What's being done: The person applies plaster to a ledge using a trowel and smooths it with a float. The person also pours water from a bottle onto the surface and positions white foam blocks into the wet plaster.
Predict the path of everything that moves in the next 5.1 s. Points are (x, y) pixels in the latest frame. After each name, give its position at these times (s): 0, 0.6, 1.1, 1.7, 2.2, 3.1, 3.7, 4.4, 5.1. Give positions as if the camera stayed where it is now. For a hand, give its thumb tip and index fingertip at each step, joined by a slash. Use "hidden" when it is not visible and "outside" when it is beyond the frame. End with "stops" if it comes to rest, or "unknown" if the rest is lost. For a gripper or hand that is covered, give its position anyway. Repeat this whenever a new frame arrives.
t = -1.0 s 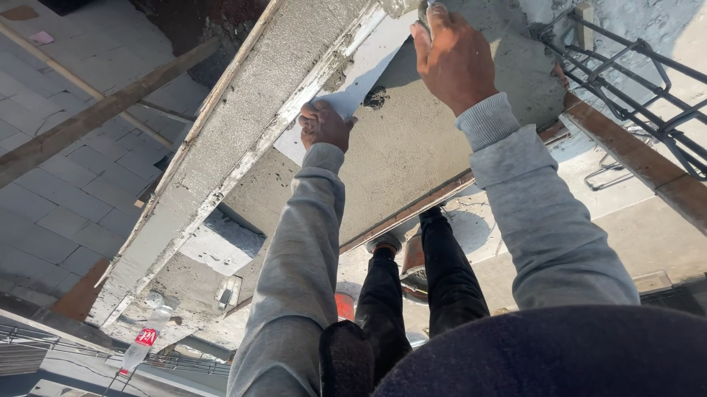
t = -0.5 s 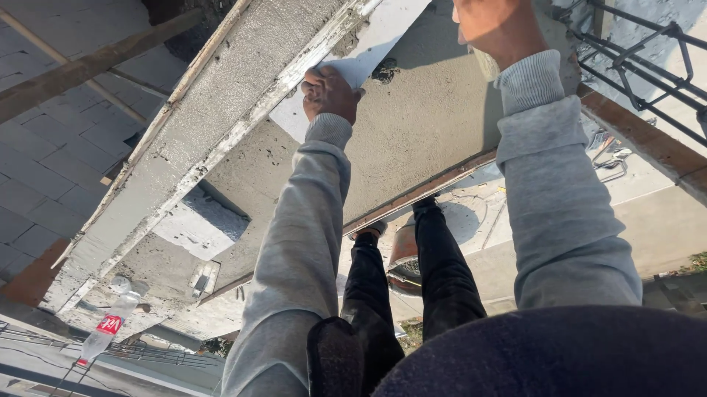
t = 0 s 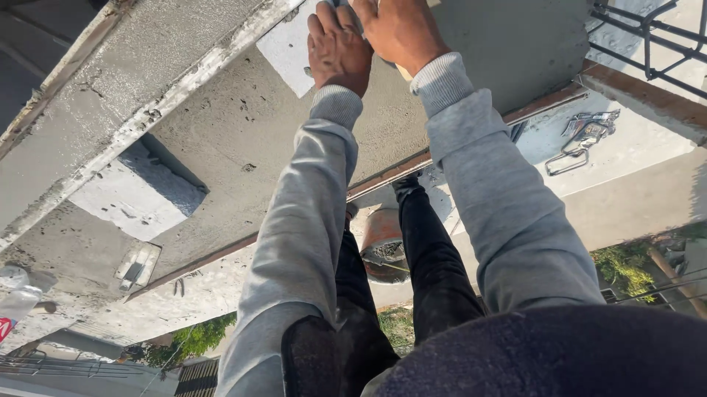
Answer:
steel trowel with wooden handle: (400, 68) (429, 48) (234, 133) (222, 146) hidden hidden (398, 170) (460, 275) (405, 323)
left hand: (366, 33)/(341, 13) (274, 229)/(250, 227) (254, 250)/(231, 248) (272, 279)/(252, 278) (202, 235)/(168, 230) (197, 237)/(155, 233) (204, 236)/(166, 231) (182, 245)/(141, 241) (132, 245)/(128, 237)
right hand: outside (425, 15)/(418, 28) (240, 151)/(249, 134) (227, 155)/(244, 158) (149, 197)/(161, 188) (284, 102)/(297, 94) (400, 197)/(404, 191) (454, 293)/(459, 293) (393, 330)/(388, 332)

